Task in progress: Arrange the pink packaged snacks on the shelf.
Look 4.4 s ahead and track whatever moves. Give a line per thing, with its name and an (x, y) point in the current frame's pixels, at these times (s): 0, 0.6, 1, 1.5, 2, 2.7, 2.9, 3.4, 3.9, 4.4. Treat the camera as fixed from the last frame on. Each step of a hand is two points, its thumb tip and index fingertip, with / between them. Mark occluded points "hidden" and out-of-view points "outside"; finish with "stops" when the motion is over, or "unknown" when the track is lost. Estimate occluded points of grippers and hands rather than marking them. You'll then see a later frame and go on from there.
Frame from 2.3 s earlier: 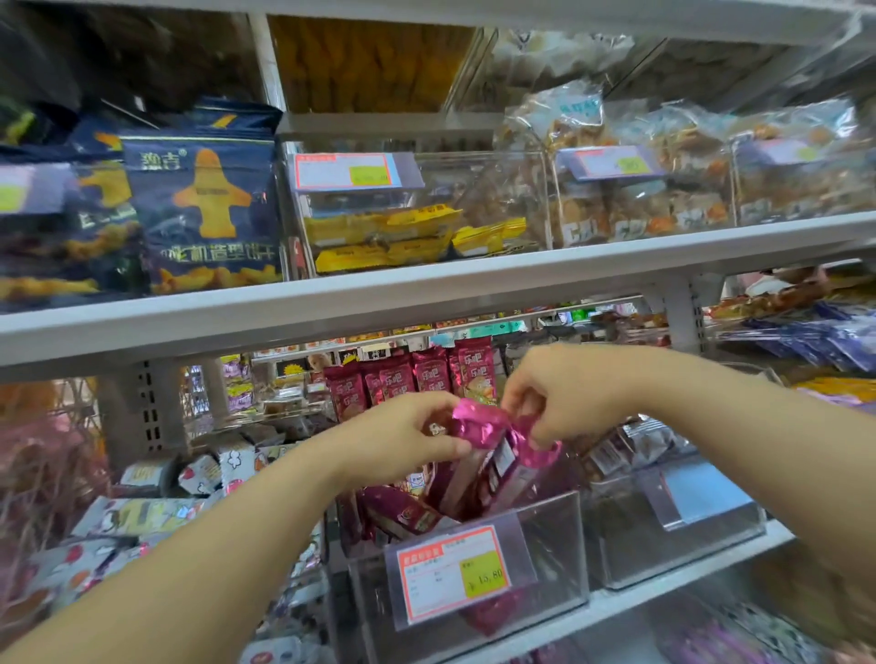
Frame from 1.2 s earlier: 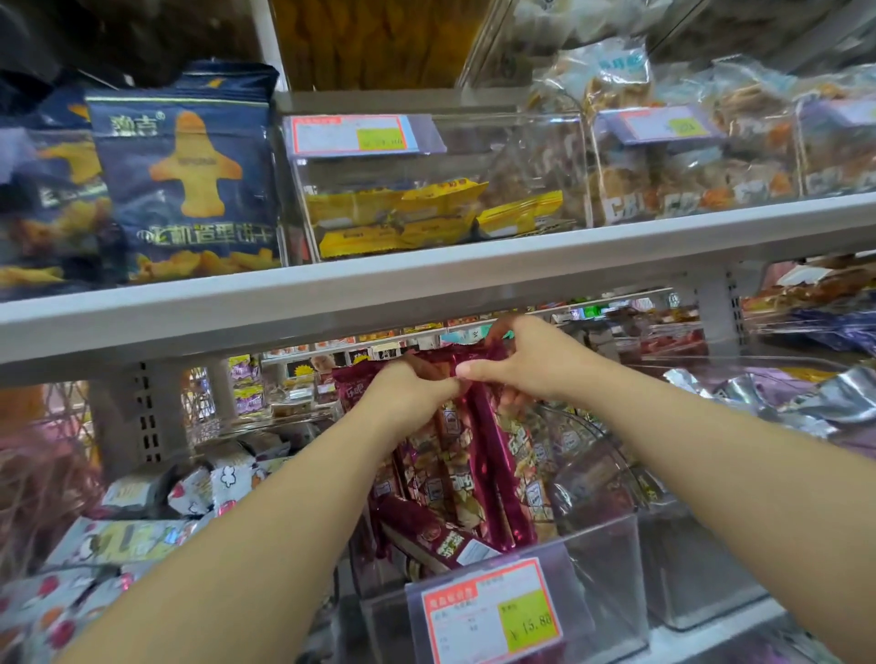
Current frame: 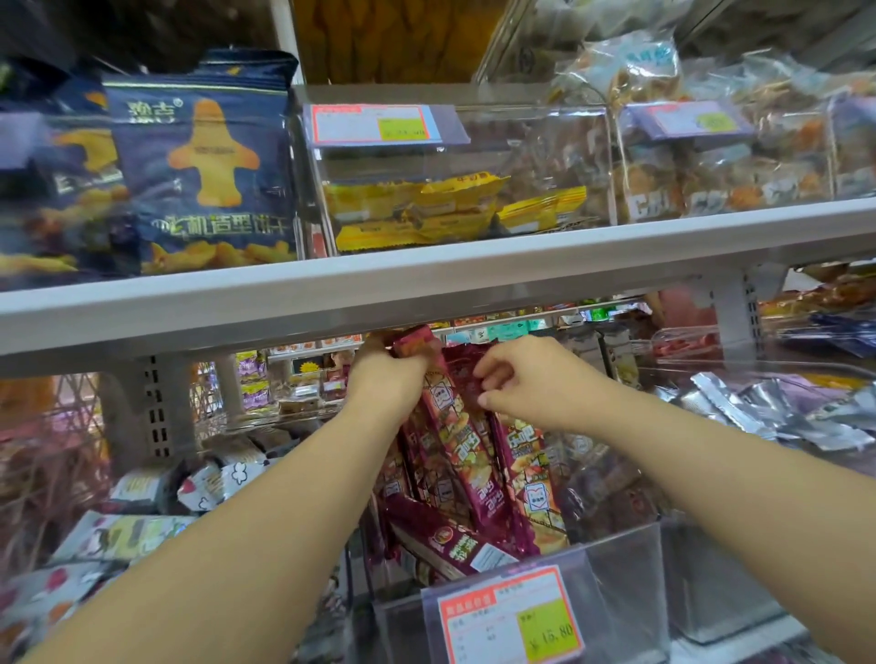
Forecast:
pink snack pack: (458, 438) (397, 409) (425, 380) (565, 442) (546, 466) (552, 491) stops
pink snack pack: (445, 541) (445, 541) (445, 541) (445, 541) (473, 547) (435, 449) (443, 451) (465, 443) (481, 437) (472, 462)
left hand: (434, 337)/(418, 336) (325, 338)/(322, 362) (362, 382)/(345, 391) (455, 472)/(461, 441) (491, 518)/(513, 512) (461, 415)/(455, 402) (489, 414)/(451, 389) (493, 403)/(466, 356) (480, 378)/(474, 356) (427, 393)/(444, 359)
right hand: (475, 393)/(467, 369) (471, 460)/(464, 415) (503, 396)/(510, 369) (526, 341)/(548, 310) (548, 395)/(516, 328) (454, 369)/(467, 347) (432, 367)/(461, 328) (463, 368)/(445, 306) (491, 348)/(449, 313) (469, 377)/(444, 362)

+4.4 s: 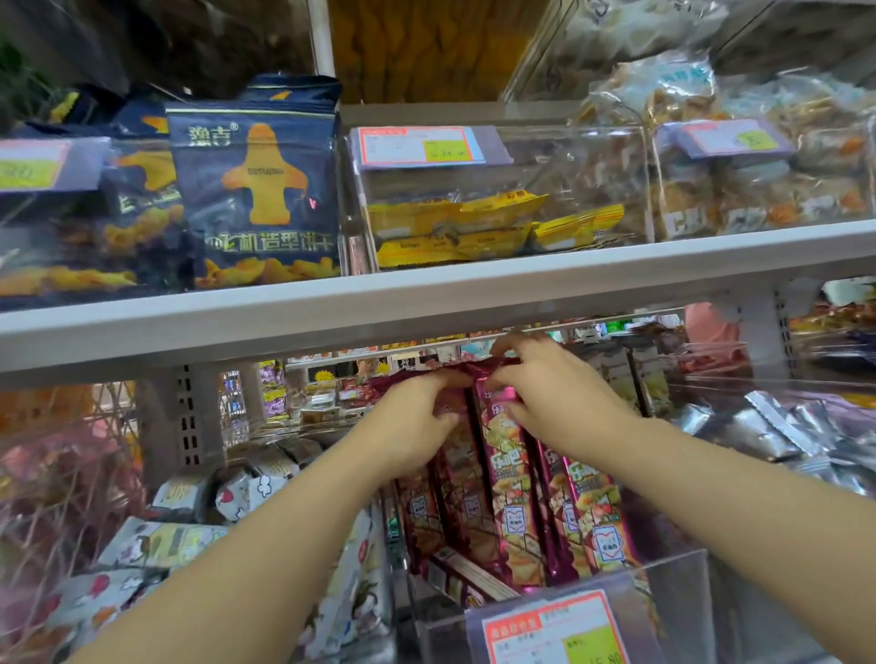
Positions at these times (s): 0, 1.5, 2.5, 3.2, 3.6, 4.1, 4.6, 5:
pink snack pack: (509, 479) (491, 508) stops
pink snack pack: (468, 578) (473, 440) (466, 352) (473, 499) (418, 488) (450, 474) (484, 488) (425, 501)
left hand: (458, 407)/(473, 373) (460, 465)/(472, 429) (352, 352)/(339, 312) (411, 450)/(421, 428) (397, 443)/(408, 436) (410, 444)/(430, 429) (409, 446)/(433, 430) (383, 438)/(432, 442)
right hand: (500, 392)/(475, 377) (465, 425)/(456, 444) (557, 391)/(554, 341) (494, 427)/(452, 372) (414, 432)/(383, 372) (450, 418)/(445, 375) (464, 423)/(423, 404) (426, 421)/(387, 375)

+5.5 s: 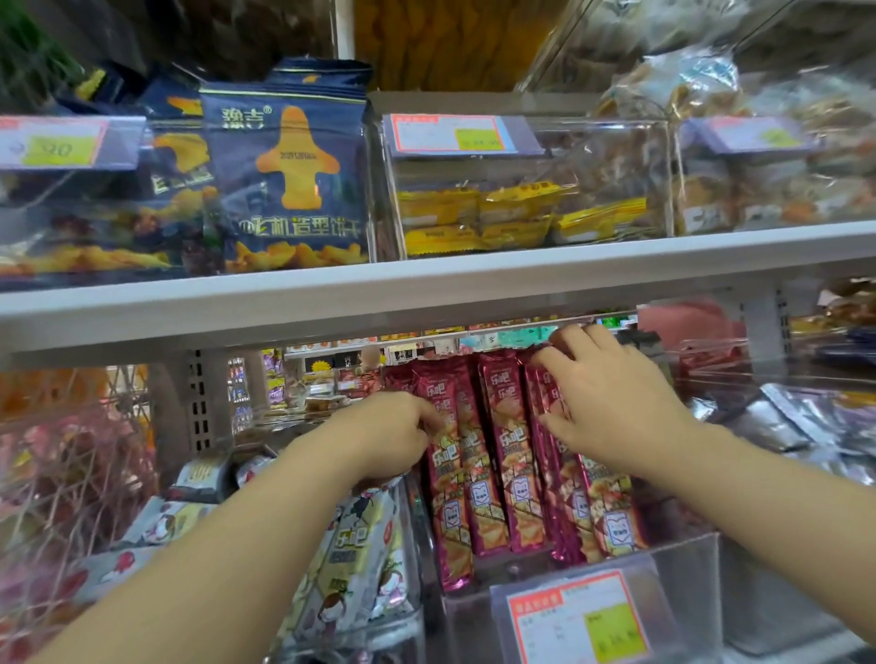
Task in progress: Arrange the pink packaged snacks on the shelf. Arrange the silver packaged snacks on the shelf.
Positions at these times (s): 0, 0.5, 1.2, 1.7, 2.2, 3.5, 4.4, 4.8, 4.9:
pink snack pack: (606, 493) (577, 485) (581, 495) (579, 485) (552, 401) stops
pink snack pack: (515, 455) (515, 455) (518, 470) (518, 454) (526, 471) (523, 475) (515, 415) stops
pink snack pack: (446, 479) (446, 481) (443, 496) (441, 489) (443, 498) (443, 495) (441, 452) stops
left hand: (419, 424)/(448, 422) (413, 424)/(443, 422) (445, 419)/(475, 399) (448, 416)/(468, 401) (450, 417)/(467, 402) (448, 405)/(459, 399) (601, 477)/(616, 484) (728, 465)/(727, 412) (746, 460)/(728, 391)
right hand: (530, 402)/(526, 345) (490, 410)/(479, 357) (494, 384)/(469, 343) (535, 413)/(519, 345) (510, 400)/(479, 357) (504, 406)/(489, 374) (616, 466)/(586, 458) (769, 433)/(753, 410) (755, 442)/(744, 396)

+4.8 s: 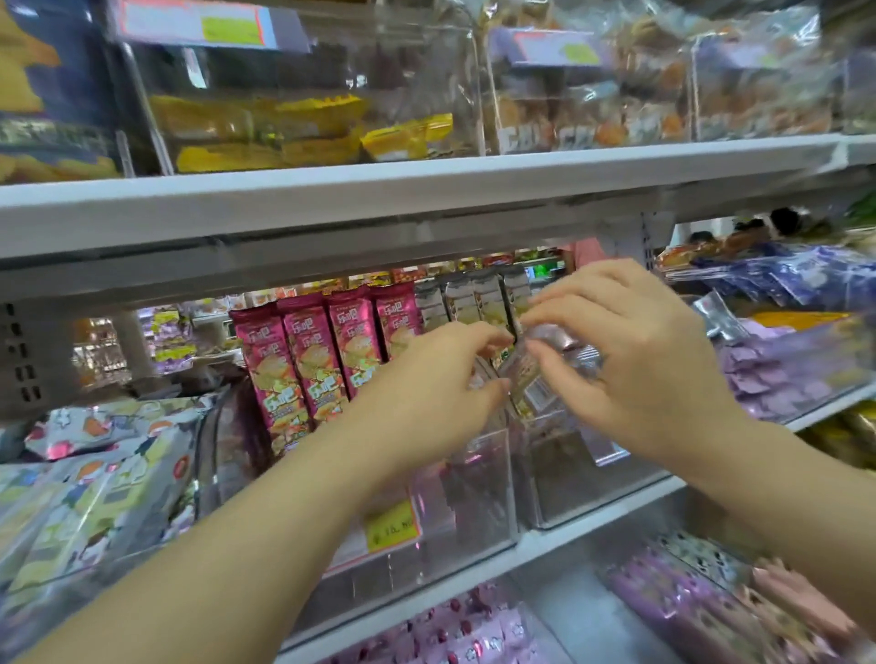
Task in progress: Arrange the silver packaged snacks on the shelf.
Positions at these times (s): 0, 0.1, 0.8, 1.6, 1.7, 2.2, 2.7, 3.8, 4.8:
silver snack pack: (547, 349) (547, 349) (559, 349) (548, 340) (540, 333) (506, 319) (491, 308) (506, 331) (510, 253)
silver snack pack: hidden hidden (573, 374) (576, 368) (563, 372) (550, 352) (545, 338) (552, 363) (538, 323)
left hand: (513, 370)/(523, 324) (531, 364)/(529, 305) (563, 398)/(532, 315) (582, 383)/(537, 288) (569, 364)/(539, 296) (509, 312)/(499, 275) (471, 331)/(470, 284) (488, 287)/(477, 257) (407, 249)/(377, 230)
right hand: (537, 335)/(529, 316) (534, 346)/(534, 306) (567, 402)/(526, 286) (567, 358)/(572, 339) (566, 356)/(575, 345) (571, 277)/(567, 265) (582, 304)/(590, 290) (564, 299)/(534, 247) (581, 271)/(571, 237)

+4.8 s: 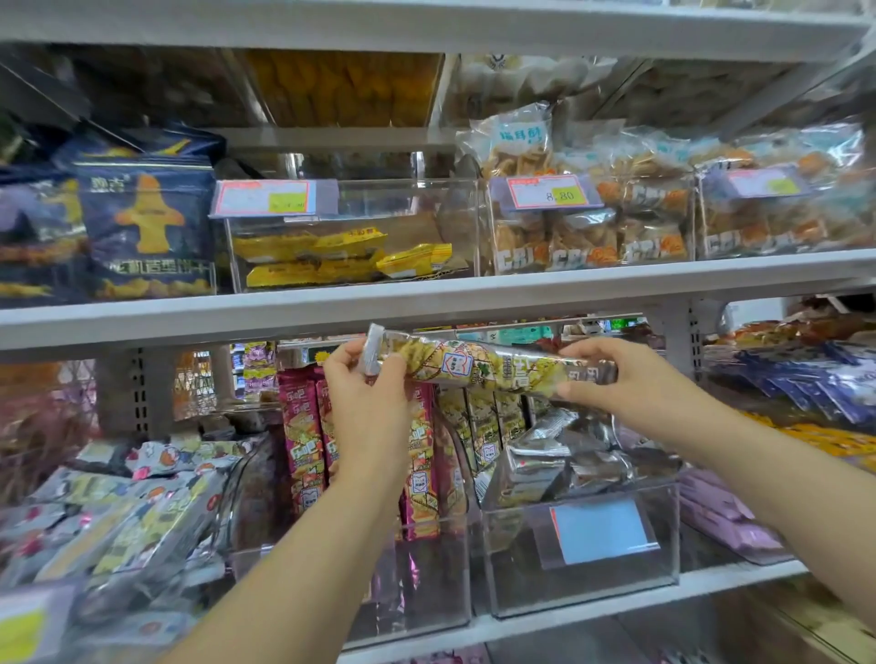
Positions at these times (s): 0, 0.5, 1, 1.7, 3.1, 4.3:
silver snack pack: (482, 364) (538, 415) (516, 449) (478, 439) stops
silver snack pack: (527, 468) (527, 468) (527, 468) (531, 449) (542, 415) (538, 430)
left hand: (401, 352)/(375, 339) (487, 381)/(490, 361) (545, 483)/(535, 401) (481, 386)/(456, 346) (478, 388)/(449, 346) (486, 404)/(459, 345)
right hand: (551, 383)/(552, 347) (559, 386)/(537, 319) (530, 428)/(514, 420) (552, 419)/(527, 400) (549, 397)/(556, 383) (564, 421)/(575, 395)

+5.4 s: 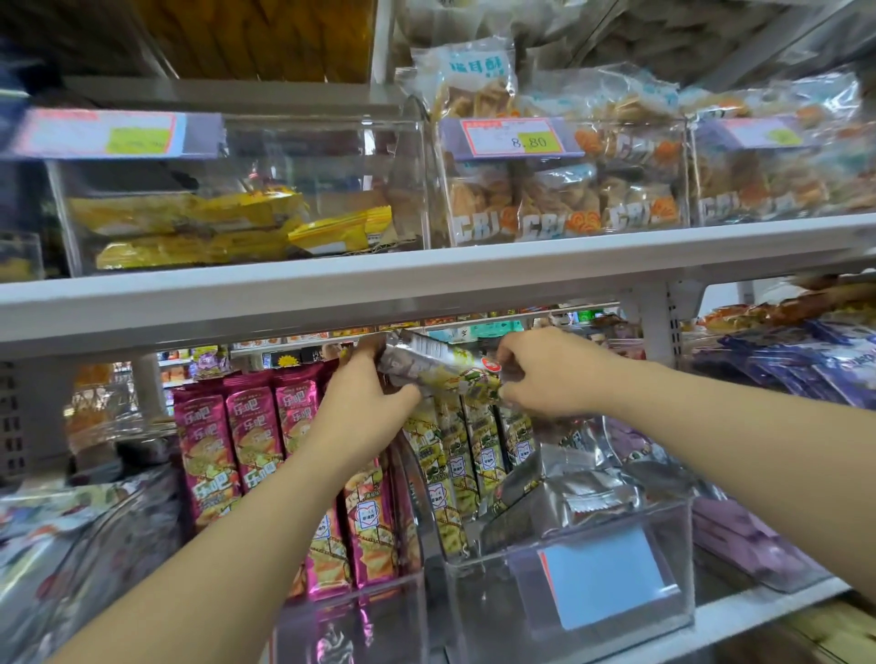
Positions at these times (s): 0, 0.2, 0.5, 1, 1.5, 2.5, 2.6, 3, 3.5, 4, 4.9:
silver snack pack: (441, 366) (472, 431) (474, 431) (464, 450) (476, 482) stops
silver snack pack: (541, 479) (541, 479) (541, 479) (541, 479) (541, 479) (485, 442) (483, 435) (510, 385) (534, 372) (539, 385) (468, 404)
left hand: (417, 379)/(405, 352) (445, 377)/(444, 369) (436, 359)/(443, 359) (453, 387)/(470, 350) (444, 391)/(455, 347) (429, 391)/(450, 372) (431, 392)/(450, 373) (474, 406)/(467, 363) (477, 433)/(467, 388) (488, 435)/(470, 413) (422, 353)/(423, 337)
right hand: (499, 381)/(493, 369) (458, 390)/(456, 356) (450, 380)/(451, 358) (461, 399)/(464, 405) (533, 458)/(510, 445) (471, 408)/(471, 394) (466, 393)/(469, 374) (536, 328)/(545, 323) (576, 342)/(580, 346) (589, 357)/(589, 356) (516, 419)/(506, 420)

